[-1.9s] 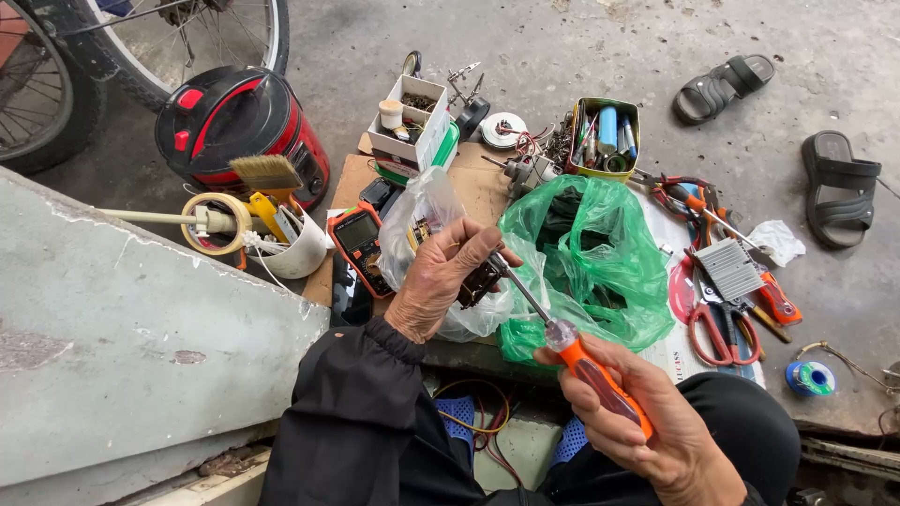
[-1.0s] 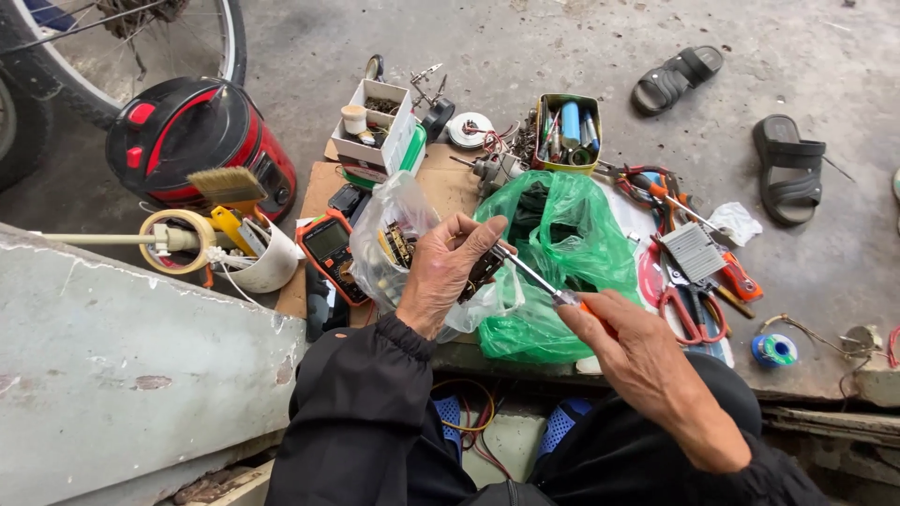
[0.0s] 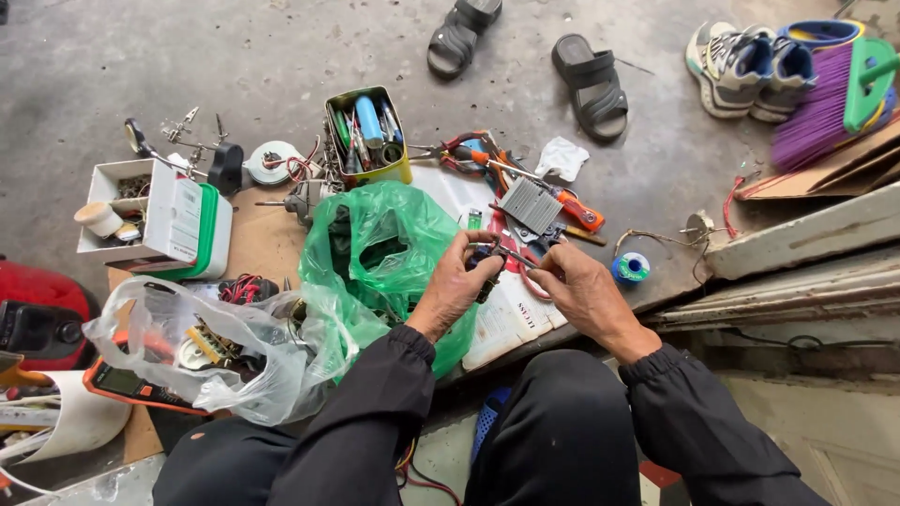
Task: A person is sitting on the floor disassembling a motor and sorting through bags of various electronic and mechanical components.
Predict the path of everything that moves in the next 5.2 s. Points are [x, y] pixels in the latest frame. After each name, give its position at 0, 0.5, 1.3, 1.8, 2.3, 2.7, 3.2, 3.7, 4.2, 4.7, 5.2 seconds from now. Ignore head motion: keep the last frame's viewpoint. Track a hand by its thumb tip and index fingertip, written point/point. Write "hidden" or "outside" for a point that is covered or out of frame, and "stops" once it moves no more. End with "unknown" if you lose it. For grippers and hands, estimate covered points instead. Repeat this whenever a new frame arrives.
orange-handled screwdriver: [543, 274] [538, 287] [551, 304] [534, 272] [477, 229] [491, 232] [499, 256] [490, 281] [482, 305] stops
push-button switch assembly: [482, 267] [489, 266] [487, 275] [471, 265] [338, 173] [346, 181] [310, 162] [311, 288] [124, 312] [204, 352] [204, 357]
clear plastic bag: [211, 349] [211, 349] [211, 349] [211, 349] [211, 349] [211, 349] [211, 349] [211, 349] [215, 379] [169, 398] [178, 361]
left hand: [502, 259]/[493, 240] [504, 264]/[492, 240] [493, 246]/[492, 227] [480, 222]/[481, 224] [324, 143]/[325, 149] [337, 142]/[329, 165] [249, 125]/[289, 127] [257, 334]/[235, 285] [108, 329]/[129, 340] [67, 395]/[78, 365] [404, 334]/[413, 316]
right hand: [533, 277]/[544, 278] [522, 283]/[534, 290] [525, 275]/[531, 287] [525, 275]/[535, 285] [466, 230]/[471, 246] [476, 235]/[482, 244] [478, 222]/[482, 217] [305, 334]/[308, 303] [60, 383]/[105, 334] [194, 384]/[222, 356] [446, 251]/[441, 224]

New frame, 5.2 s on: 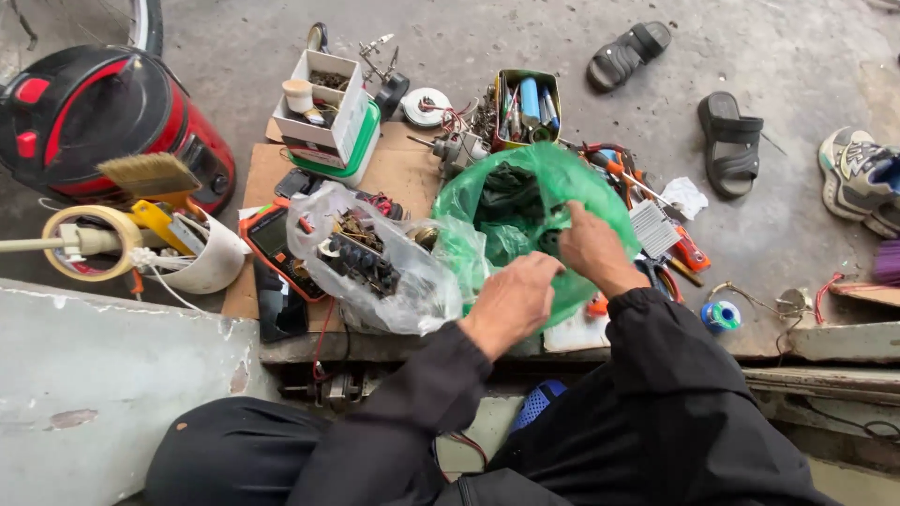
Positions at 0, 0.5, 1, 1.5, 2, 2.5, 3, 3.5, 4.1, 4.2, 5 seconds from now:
clear plastic bag: [373, 263] [373, 263] [373, 263] [373, 263] [373, 263] [373, 263] [373, 263] [373, 263] [341, 254] [343, 259] [349, 252]
black plastic gearbox housing: hidden [549, 229] [549, 229] [563, 235] [609, 214] [579, 278] hidden hidden hidden [518, 282] [520, 335]
flat rusty metal link: hidden hidden hidden hidden hidden hidden hidden hidden hidden [449, 261] [322, 254]
left hand: [544, 286]/[555, 274] [516, 271]/[491, 228] [503, 241]/[489, 236] [478, 268]/[466, 266] [544, 253]/[541, 257] [524, 247]/[522, 262] [533, 239]/[528, 251] [541, 235]/[528, 237] [409, 266]/[400, 271] [438, 263]/[430, 269] [304, 265]/[302, 259]
right hand: [569, 232]/[569, 207] [605, 227]/[604, 192] [563, 243]/[568, 240] [551, 248]/[560, 238] [631, 213]/[613, 188] [569, 276]/[565, 275] [564, 292]/[562, 298] [572, 287]/[573, 292] [517, 263]/[527, 253] [512, 265]/[521, 250] [510, 382]/[518, 383]

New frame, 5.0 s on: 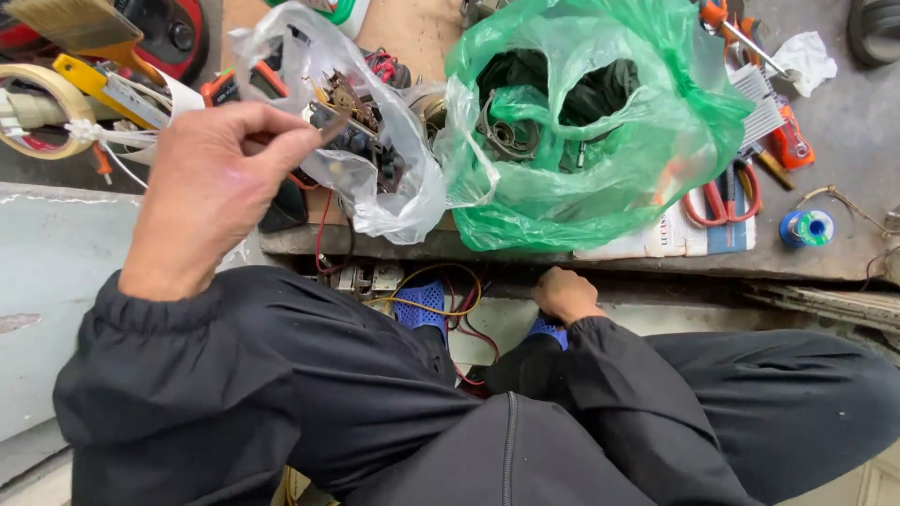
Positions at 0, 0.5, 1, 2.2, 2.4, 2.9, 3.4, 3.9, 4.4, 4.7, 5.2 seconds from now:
clear plastic bag: [359, 134] [359, 134] [359, 134] [359, 134] [359, 134] [359, 134] [359, 134] [359, 134] [359, 134] [394, 111] [375, 120]
black plastic gearbox housing: [563, 249] [560, 293] [395, 99] [400, 92] stops
flat rusty metal link: [330, 129] [339, 108] [352, 103] [389, 120] [389, 127] [401, 134] [407, 135] [411, 142] [444, 137] [481, 116] hidden
left hand: [308, 142]/[307, 134] [325, 121]/[338, 128] [345, 91]/[349, 100] [361, 165]/[344, 111] [355, 155]/[340, 107] [357, 152]/[348, 120] [361, 148]/[360, 138] [350, 134]/[363, 148] [351, 127]/[354, 125] [376, 109]/[368, 110] [395, 188]/[393, 186]
right hand: [540, 291]/[548, 293] [548, 260]/[534, 268] [352, 6]/[356, 9] [454, 122]/[446, 73] [452, 135]/[450, 89] [488, 143]/[467, 98] [472, 155]/[458, 113] [473, 126]/[460, 114] [491, 133]/[495, 131] [534, 124]/[539, 129] [475, 94]/[464, 57]

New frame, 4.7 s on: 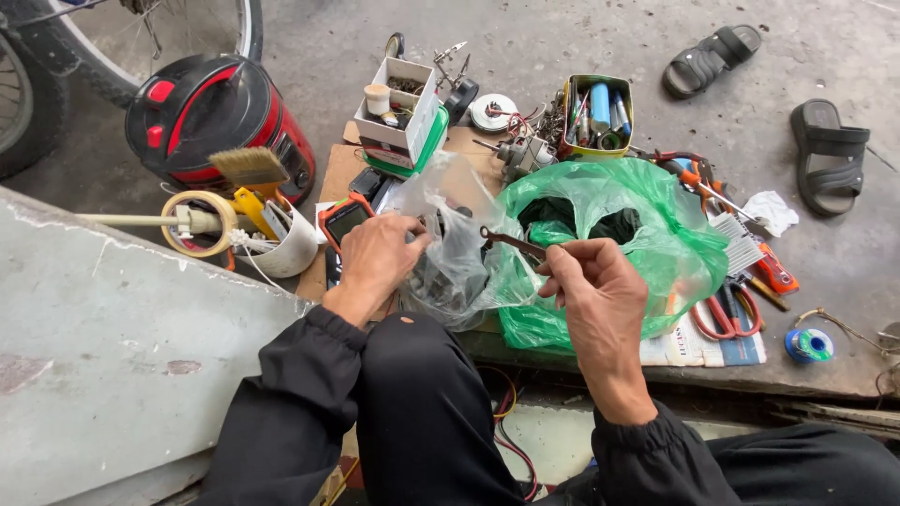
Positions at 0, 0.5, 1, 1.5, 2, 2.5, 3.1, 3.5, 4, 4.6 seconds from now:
clear plastic bag: [450, 239] [449, 245] [485, 252] [451, 232] [445, 245] [451, 240] [436, 245] stops
green plastic bag: [612, 246] [612, 246] [612, 246] [612, 246] [612, 246] [604, 249] [595, 245] [591, 268] [587, 270] [595, 271]
small pale gear shaft: hidden hidden [579, 413] [571, 387] [558, 345] hidden hidden hidden hidden hidden
left hand: [431, 238]/[423, 239] [448, 293]/[445, 291] [473, 288]/[463, 285] [467, 341]/[464, 334] [483, 334]/[478, 331] [543, 297]/[504, 324] [571, 366]/[565, 355] [597, 369]/[578, 366] [637, 401]/[585, 372] [600, 331]/[587, 362]
right hand: [552, 249]/[555, 252] [511, 229]/[504, 207] [594, 417]/[586, 425] [573, 392]/[564, 404] [557, 346]/[552, 351] [609, 278]/[600, 273] [639, 245]/[624, 227] [669, 288]/[670, 275] [641, 277]/[618, 264] [680, 248]/[685, 225]

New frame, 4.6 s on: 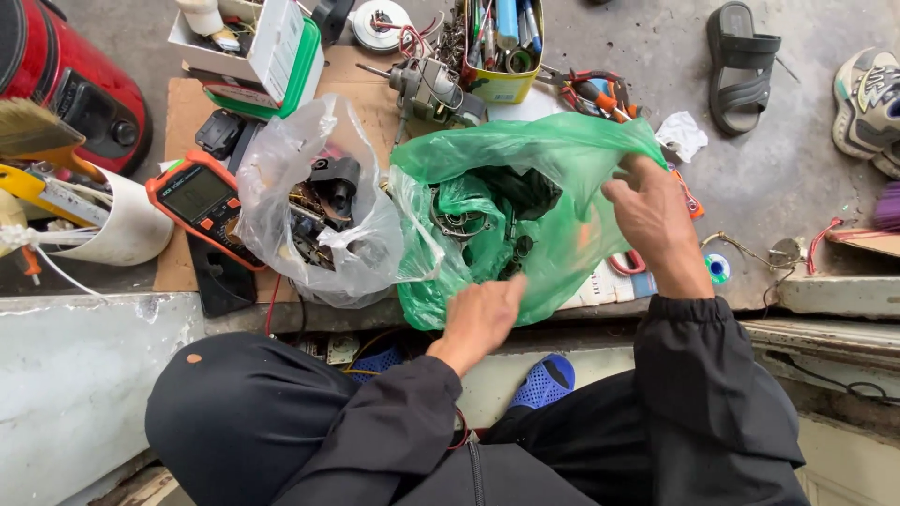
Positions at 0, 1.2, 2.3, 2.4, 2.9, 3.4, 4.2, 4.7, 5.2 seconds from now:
green plastic bag: [513, 218] [499, 210] [492, 210] [496, 212] [507, 217] [491, 211] [480, 212] [474, 208] [484, 196]
small metal fitting: hidden [514, 257] [484, 276] [484, 278] [480, 286] hidden hidden hidden hidden
left hand: [523, 281]/[512, 311] [513, 280]/[507, 252] [484, 271]/[478, 263] [483, 272]/[484, 263] [472, 269]/[489, 269] [482, 280]/[474, 262] [409, 219]/[401, 216] [377, 197]/[367, 194] [469, 206]/[462, 156]
right hand: [601, 186]/[606, 157] [527, 261]/[528, 240] [519, 252]/[525, 239] [523, 254]/[527, 244] [561, 270]/[556, 245] [517, 279]/[508, 259] [490, 261]/[507, 258] [484, 244]/[502, 246] [530, 223]/[529, 228]

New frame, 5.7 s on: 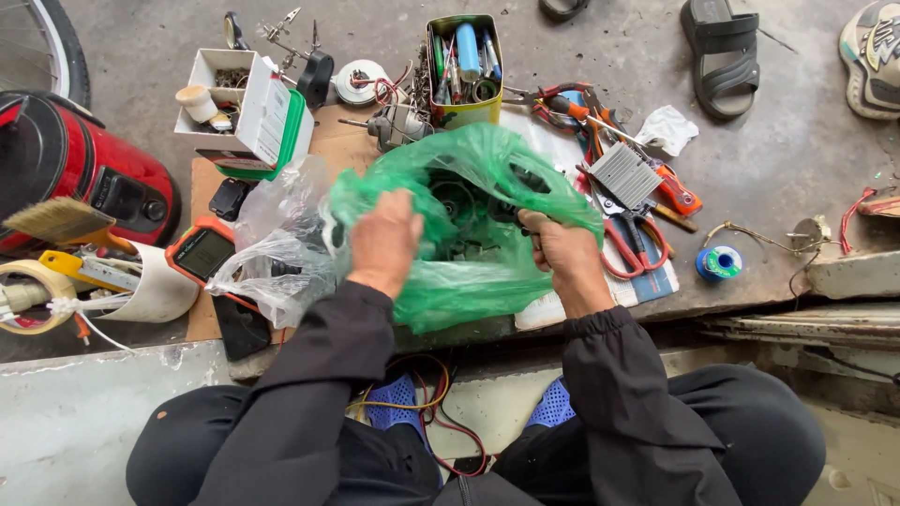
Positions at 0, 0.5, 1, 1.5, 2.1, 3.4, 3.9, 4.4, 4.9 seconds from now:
clear plastic bag: [281, 246] [281, 246] [281, 246] [281, 246] [281, 246] [281, 246] [281, 246] [281, 265] [300, 245]
green plastic bag: [464, 228] [441, 228] [447, 235] stops
switch with white buttons: [450, 269] [450, 269] [453, 264] [451, 272] [401, 302] [125, 342] [255, 286] [295, 267] [327, 238]
black gearbox with link arm: hidden hidden hidden [492, 242] [470, 294] [396, 281] [347, 221] [398, 208] [376, 226]
left hand: [416, 218]/[405, 201] [425, 283]/[431, 270] [468, 284]/[433, 263] [458, 292]/[447, 270] [415, 326]/[369, 278] [127, 352]/[161, 348] [247, 290]/[294, 286] [278, 269]/[307, 275] [333, 236]/[342, 258]
right hand: [524, 212]/[531, 232] [482, 222]/[490, 244] [503, 229]/[513, 249] [504, 246]/[523, 259] [480, 308]/[486, 306] [417, 295]/[404, 296] [377, 242]/[374, 242] [423, 221]/[430, 239] [401, 237]/[395, 245]

